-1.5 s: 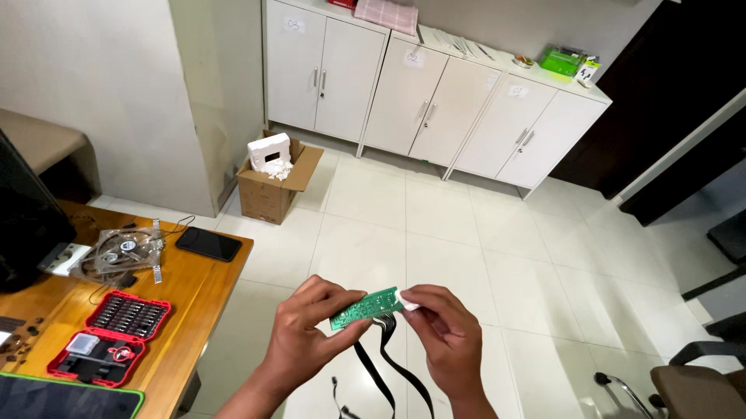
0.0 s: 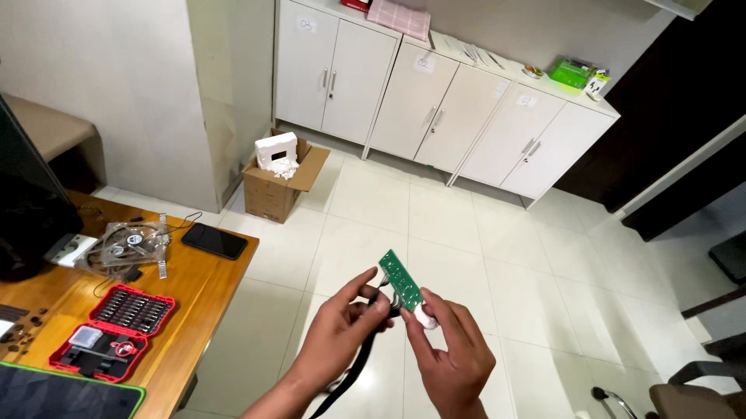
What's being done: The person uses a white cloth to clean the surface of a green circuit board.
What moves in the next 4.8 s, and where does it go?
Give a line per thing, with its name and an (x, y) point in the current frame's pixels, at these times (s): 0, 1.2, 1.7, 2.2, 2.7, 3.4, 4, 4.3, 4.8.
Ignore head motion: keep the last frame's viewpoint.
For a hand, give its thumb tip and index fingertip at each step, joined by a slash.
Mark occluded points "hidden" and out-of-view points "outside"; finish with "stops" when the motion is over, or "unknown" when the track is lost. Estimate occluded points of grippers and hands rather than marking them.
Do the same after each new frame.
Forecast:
green circuit board with black ribbon cables: (401, 282) (386, 313) (387, 325) (384, 322) (382, 323) (378, 323) (375, 318) stops
small white cloth: (424, 317) (391, 333) (393, 319) (390, 308) (392, 296) (386, 309) (377, 321) (382, 314) (380, 315)
left hand: (383, 303)/(378, 268) (389, 355)/(387, 293) (386, 365)/(393, 304) (383, 355)/(390, 300) (380, 353)/(388, 300) (371, 342)/(389, 299) (367, 333)/(390, 305) stops
right hand: (407, 309)/(424, 294) (410, 334)/(395, 333) (411, 325)/(396, 322) (408, 315)/(394, 309) (409, 304)/(396, 299) (406, 317)/(392, 310) (403, 325)/(381, 320) (403, 320)/(386, 314) (399, 318)/(381, 310)

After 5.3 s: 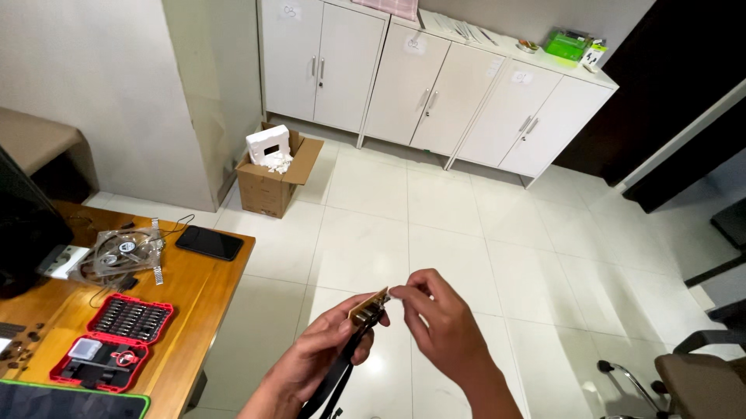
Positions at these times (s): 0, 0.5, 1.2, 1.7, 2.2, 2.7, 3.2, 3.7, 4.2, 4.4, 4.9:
small white cloth: (390, 293) (381, 311) (384, 317) (392, 305) (389, 305) (403, 296) (400, 307) (405, 308) (396, 313) stops
left hand: (353, 323)/(387, 298) (363, 338)/(387, 297) (367, 344)/(384, 293) (365, 341)/(387, 298) (359, 342)/(397, 306) (348, 323)/(391, 308) (345, 305)/(379, 278) (342, 306)/(391, 320) (344, 308)/(391, 320) (347, 314)/(393, 323) (355, 319)/(397, 328)
right hand: (408, 300)/(393, 292) (404, 318)/(383, 313) (404, 325)/(385, 319) (415, 310)/(395, 306) (411, 311)/(390, 307) (420, 302)/(404, 295) (402, 315)/(404, 307) (406, 316)/(401, 296) (405, 315)/(390, 308) (399, 314)/(405, 305) (409, 318)/(397, 319)

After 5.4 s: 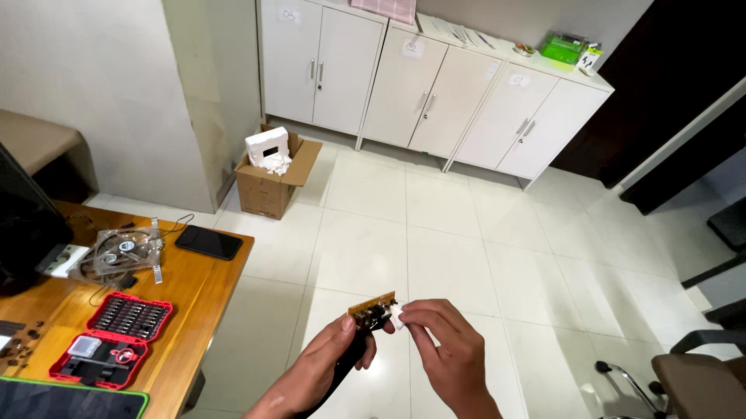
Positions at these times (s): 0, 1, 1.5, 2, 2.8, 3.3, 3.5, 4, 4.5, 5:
green circuit board with black ribbon cables: (372, 310) (378, 314) (371, 311) (365, 303) (362, 306) (366, 306) (367, 306) (378, 317) (378, 326) (371, 309)
small white cloth: (396, 315) (403, 314) (420, 293) (406, 299) (416, 310) (417, 315) (412, 312) (404, 314) (389, 313) (385, 312)
left hand: (350, 315)/(392, 330) (364, 331)/(400, 302) (350, 317)/(392, 302) (337, 304)/(387, 309) (333, 304)/(384, 309) (331, 300)/(385, 307) (336, 304)/(388, 307) (352, 317)/(399, 335) (351, 316)/(405, 333) (356, 316)/(393, 298)
right hand: (412, 319)/(403, 321) (407, 315)/(401, 309) (424, 300)/(429, 297) (415, 307)/(413, 302) (409, 309)/(404, 297) (411, 319)/(409, 303) (416, 318)/(415, 308) (410, 320)/(412, 317) (400, 315)/(397, 313) (390, 317)/(396, 312)

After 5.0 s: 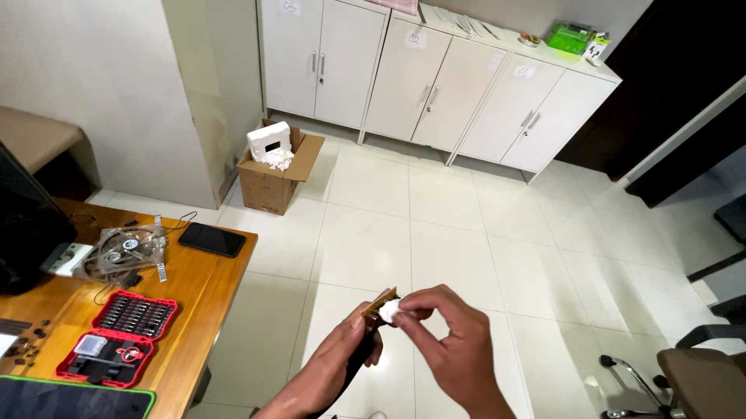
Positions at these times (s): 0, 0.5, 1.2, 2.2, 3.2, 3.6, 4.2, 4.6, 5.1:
green circuit board with black ribbon cables: (377, 307) (374, 300) (381, 306) (388, 313) (395, 316) (400, 318) (406, 322) (406, 323) (389, 320)
small white cloth: (390, 311) (401, 324) (396, 329) (396, 323) (403, 341) (409, 342) (414, 340) (414, 340) (394, 351)
left hand: (361, 315)/(398, 295) (361, 320)/(375, 279) (377, 339)/(379, 277) (380, 337)/(392, 283) (386, 336)/(401, 285) (390, 339)/(404, 287) (395, 343)/(410, 293) (394, 342)/(414, 297) (383, 356)/(380, 285)
right hand: (396, 316)/(402, 311) (394, 323)/(390, 316) (391, 335)/(398, 326) (402, 332)/(406, 323) (402, 345)/(404, 334) (409, 345)/(412, 336) (419, 346)/(422, 336) (416, 344)/(417, 337) (400, 346)/(400, 342)

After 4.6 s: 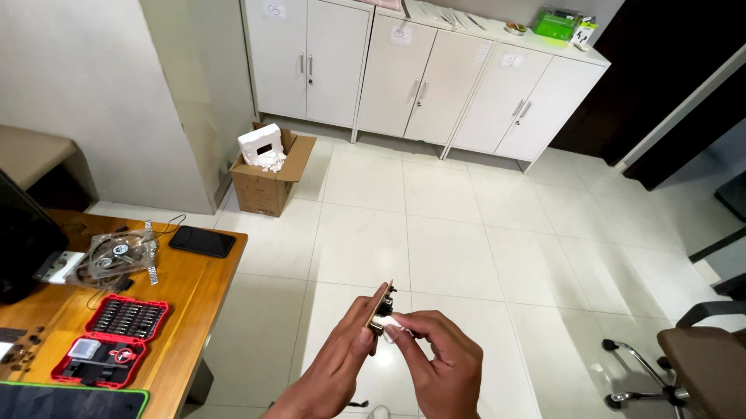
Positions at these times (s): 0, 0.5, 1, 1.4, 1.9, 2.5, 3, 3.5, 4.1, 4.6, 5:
green circuit board with black ribbon cables: (381, 308) (364, 306) (355, 312) (349, 300) (361, 308) (370, 308) (365, 308) (363, 310) (357, 308) (366, 310) (369, 309)
small white cloth: (389, 325) (376, 339) (368, 346) (379, 321) (369, 323) (384, 327) (379, 331) (378, 335) (381, 325) (380, 331) (390, 327)
left hand: (367, 326)/(391, 283) (356, 339)/(357, 274) (346, 350)/(345, 278) (324, 300)/(359, 282) (337, 305)/(377, 291) (353, 314)/(381, 290) (352, 312)/(377, 292) (352, 318)/(372, 293) (343, 313)/(367, 293) (356, 318)/(375, 294) (364, 322)/(370, 289)
right hand: (392, 328)/(392, 321) (381, 333)/(381, 329) (371, 338)/(373, 337) (381, 325)/(385, 318) (377, 326)/(375, 319) (382, 328)/(390, 323) (377, 334)/(385, 328) (376, 337)/(385, 330) (385, 327)/(398, 322) (375, 335)/(380, 324) (386, 331)/(394, 328)

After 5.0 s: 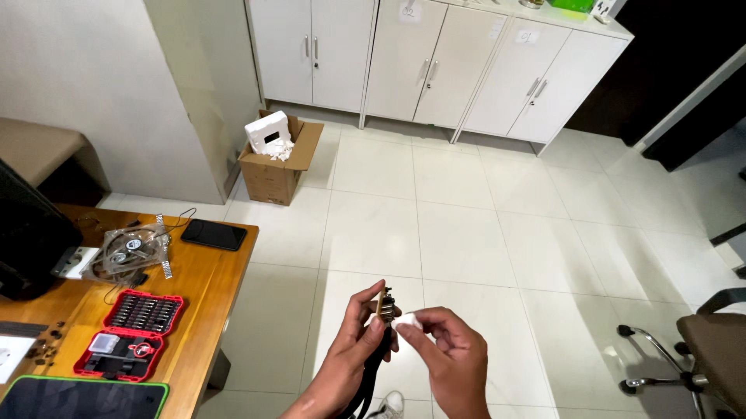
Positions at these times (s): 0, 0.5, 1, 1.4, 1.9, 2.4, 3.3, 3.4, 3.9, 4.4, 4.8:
small white cloth: (407, 322) (406, 322) (410, 324) (405, 339) (402, 333) (403, 331) (398, 329) (398, 329) (404, 319) (393, 327) (393, 329)
left hand: (380, 319)/(385, 284) (364, 310)/(374, 282) (368, 312)/(380, 285) (371, 316)/(382, 289) (383, 326)/(389, 294) (387, 327)/(392, 298) (387, 333)/(378, 296) (388, 335)/(377, 294) (368, 317)/(382, 296) (370, 322)/(383, 301) (378, 329)/(384, 302)
right hand: (402, 327)/(410, 324) (416, 320)/(417, 316) (413, 336)/(411, 313) (411, 333)/(409, 327) (412, 329)/(406, 328) (407, 335)/(407, 335) (404, 339)/(404, 338) (405, 341)/(405, 338) (406, 329)/(411, 313) (398, 329)/(393, 320) (403, 337)/(395, 336)

